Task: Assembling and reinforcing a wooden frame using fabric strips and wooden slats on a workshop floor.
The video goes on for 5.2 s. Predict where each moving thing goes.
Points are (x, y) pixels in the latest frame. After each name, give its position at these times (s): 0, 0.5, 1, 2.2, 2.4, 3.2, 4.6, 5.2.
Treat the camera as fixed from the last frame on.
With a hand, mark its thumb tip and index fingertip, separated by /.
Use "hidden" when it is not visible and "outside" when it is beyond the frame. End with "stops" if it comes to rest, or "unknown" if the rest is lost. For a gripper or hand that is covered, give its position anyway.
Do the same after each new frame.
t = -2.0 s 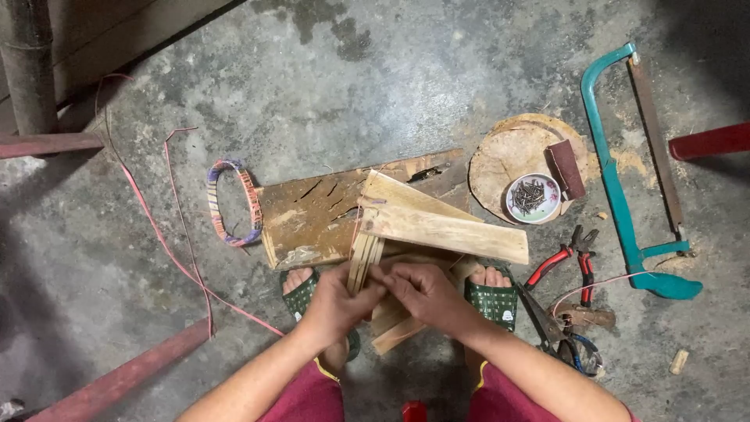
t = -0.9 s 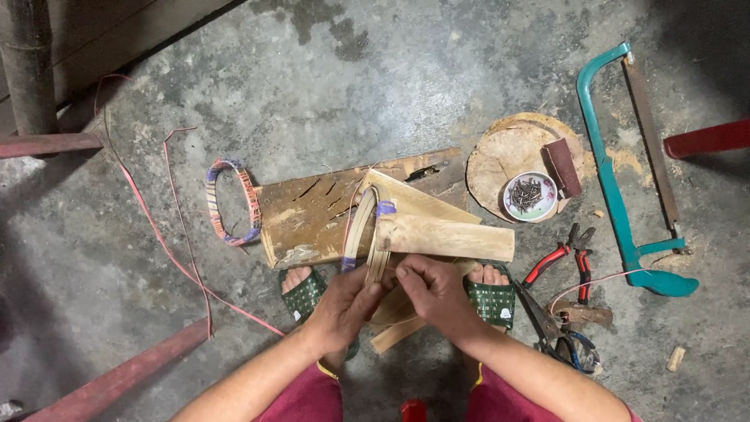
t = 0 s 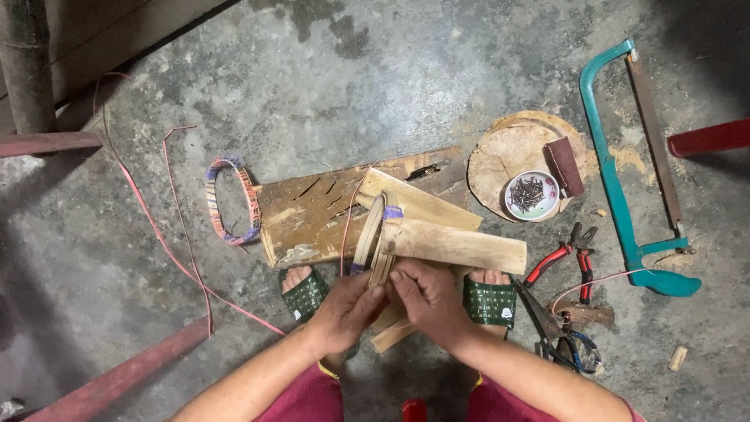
bamboo hoop with purple ties and attached slat: (375, 243) (366, 230) (368, 233) (364, 229) (367, 231) (362, 235) (352, 234) (353, 216)
thin pink binding strip: (346, 229) (342, 221) (338, 234) (335, 237) (335, 238) (326, 240) (352, 294) (370, 219)
left hand: (381, 294)/(378, 312) (377, 289)/(377, 264) (387, 296)/(383, 265) (385, 281)/(387, 262) (386, 281)/(390, 262) (379, 281)/(390, 278) (391, 287)/(385, 273) (371, 264)/(370, 254)
right hand: (395, 279)/(397, 296) (389, 270)/(381, 284) (390, 261)/(381, 279) (388, 274)/(385, 277) (392, 270)/(390, 286) (400, 288)/(384, 283) (373, 260)/(382, 263) (413, 289)/(393, 276)

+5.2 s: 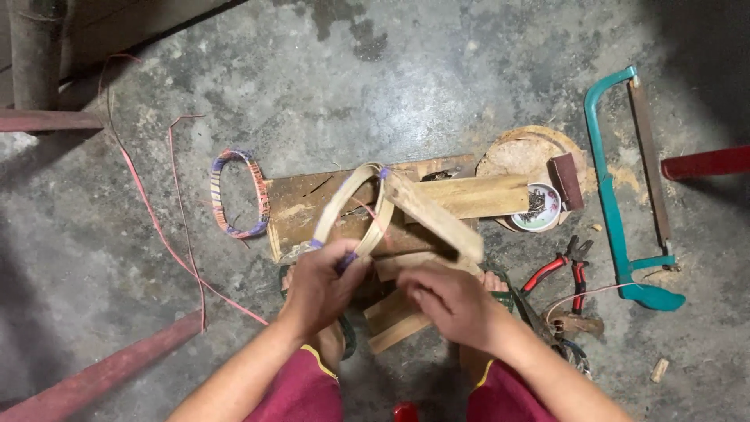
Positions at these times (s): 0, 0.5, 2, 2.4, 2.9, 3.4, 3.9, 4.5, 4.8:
bamboo hoop with purple ties and attached slat: (355, 216) (367, 225) (350, 233) (364, 239) (356, 239) (363, 240) (355, 235) stops
thin pink binding strip: (373, 219) (310, 189) (400, 241) (387, 282) (390, 283) (386, 283) (377, 291) (339, 246) (395, 261)
left hand: (372, 264)/(371, 255) (381, 275)/(388, 272) (372, 290)/(377, 276) (373, 286)/(379, 292) (383, 303)/(386, 274) (366, 268)/(389, 275) (360, 262)/(375, 278) (372, 273)/(378, 253) (367, 277)/(364, 244)
right hand: (413, 289)/(394, 277) (398, 297)/(392, 301) (408, 300)/(397, 312) (394, 310)/(380, 314) (413, 320)/(404, 334) (403, 322)/(385, 286) (392, 310)/(400, 330) (389, 279)/(382, 279) (413, 267)/(403, 280)

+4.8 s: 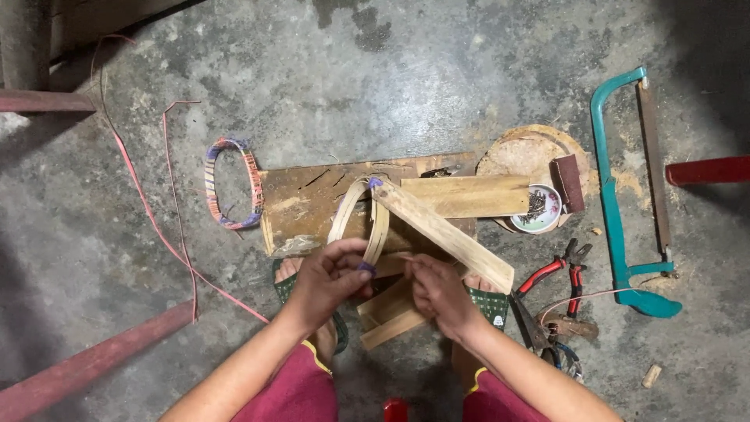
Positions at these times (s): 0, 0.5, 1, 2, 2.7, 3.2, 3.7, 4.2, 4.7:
thin pink binding strip: (396, 258) (372, 255) (392, 272) (415, 341) (370, 273) (438, 360) (382, 289) (375, 253) (377, 262)
left hand: (367, 273)/(366, 239) (373, 288)/(363, 236) (373, 269)/(384, 261) (377, 280)/(384, 257) (380, 280)/(370, 224) (377, 273)/(385, 260) (372, 264)/(378, 261) (379, 278)/(390, 268) (396, 281)/(388, 255)
right hand: (414, 265)/(403, 278) (397, 260)/(382, 272) (411, 293)/(399, 297) (381, 269)/(389, 282) (387, 257)/(383, 264) (383, 263)/(386, 270) (400, 316)/(407, 312) (378, 235)/(392, 237) (380, 240)/(392, 248)

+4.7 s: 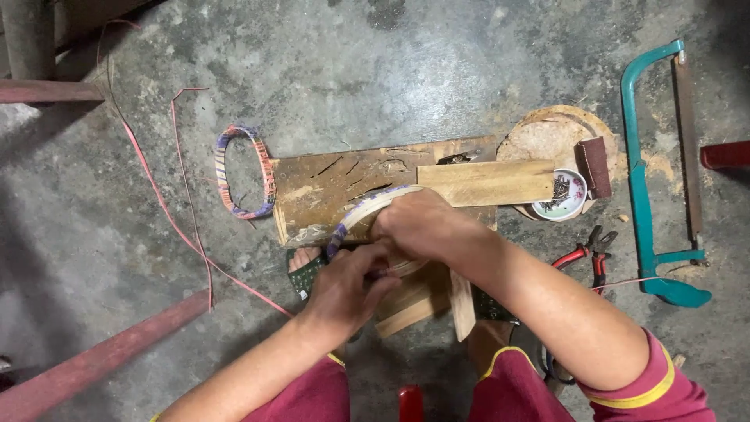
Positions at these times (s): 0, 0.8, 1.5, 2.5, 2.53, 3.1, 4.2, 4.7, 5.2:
bamboo hoop with purple ties and attached slat: (373, 225) (388, 226) (391, 232) (403, 240) (404, 239) (373, 229) (411, 247) (406, 365) (420, 399)
thin pink binding strip: (381, 260) (388, 262) (391, 287) (396, 287) (396, 286) (356, 229) (391, 300) outside outside
left hand: (401, 281)/(392, 254) (374, 258)/(376, 253) (384, 270)/(382, 288) (393, 275)/(395, 256) (395, 279)/(396, 263) (417, 291)/(398, 290) (382, 277)/(393, 278) (389, 363)/(392, 358) (396, 401)/(389, 397)
right hand: (385, 237)/(397, 245) (391, 274)/(391, 235) (398, 337)/(419, 346) (397, 347)/(404, 351) (400, 348)/(407, 353) (384, 242)/(392, 261) (406, 323)/(399, 274) outside outside

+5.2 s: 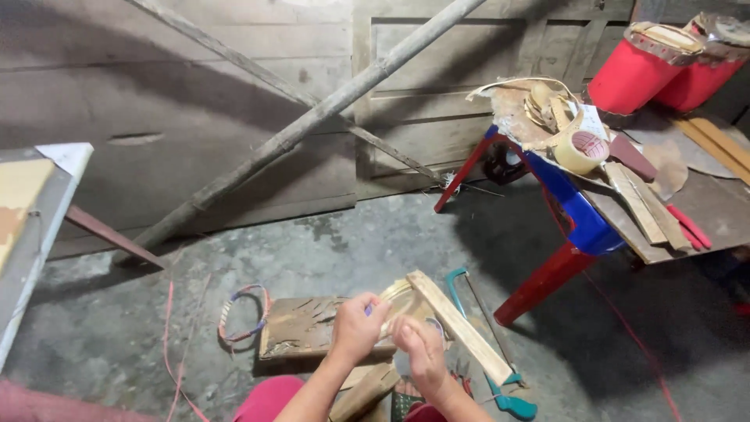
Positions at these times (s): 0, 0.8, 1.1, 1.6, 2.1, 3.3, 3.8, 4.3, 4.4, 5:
bamboo hoop with purple ties and attached slat: (398, 305) (396, 301) (404, 291) (393, 251) (388, 260) (401, 254) (404, 245) (416, 237) (412, 242) (378, 250)
thin pink binding strip: (393, 322) (401, 320) (402, 320) (379, 271) (391, 274) hidden hidden hidden hidden hidden
left hand: (385, 306)/(380, 314) (381, 299)/(384, 311) (384, 303)/(387, 307) (408, 310)/(422, 298) (415, 300)/(414, 292) (378, 259)/(388, 260) (378, 259)/(379, 278) (406, 270)/(403, 267) (398, 268)/(401, 265) (405, 280)/(393, 287)
right hand: (404, 330)/(396, 344) (430, 313)/(425, 338) (429, 313)/(421, 334) (396, 262)/(401, 282) (380, 249)/(390, 269) (414, 267)/(408, 278) (400, 264)/(400, 282) (414, 271)/(408, 282) (405, 277)/(400, 290) (417, 294)/(413, 306)

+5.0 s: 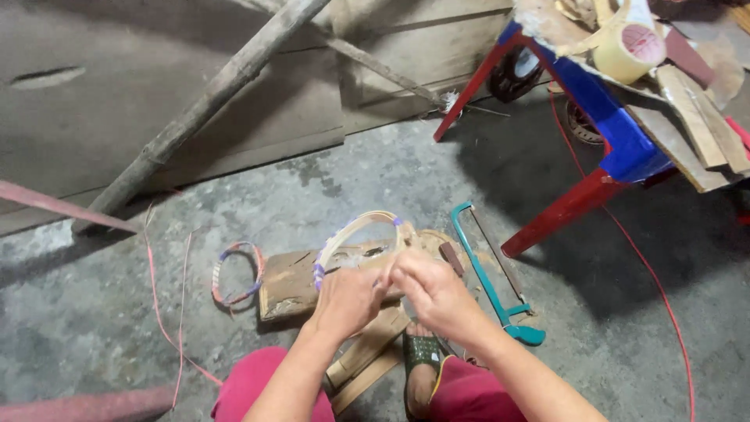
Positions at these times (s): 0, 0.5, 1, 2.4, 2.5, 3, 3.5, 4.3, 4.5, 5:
bamboo hoop with purple ties and attached slat: (361, 251) (365, 277) (367, 279) (376, 249) (383, 257) (385, 273) (373, 279) (358, 252) (355, 261) (355, 258)
thin pink binding strip: hidden (391, 282) (395, 286) (378, 279) (376, 280) hidden hidden (364, 272) (355, 268) (365, 278)
left hand: (387, 279)/(375, 289) (394, 317)/(375, 321) (396, 303)/(397, 297) (379, 285)/(377, 274) (381, 284)/(379, 273) (409, 324)/(396, 328) (405, 313)/(404, 309) (352, 265)/(346, 263) (334, 253)/(349, 254) (341, 253)/(348, 261)
right hand: (397, 277)/(393, 290) (384, 246)/(386, 265) (372, 254)/(377, 270) (407, 269)/(405, 289) (405, 273)/(404, 293) (384, 277)/(399, 288) (370, 277)/(387, 287) (388, 292)/(383, 297) (389, 286)/(386, 291) (393, 304)/(383, 309)

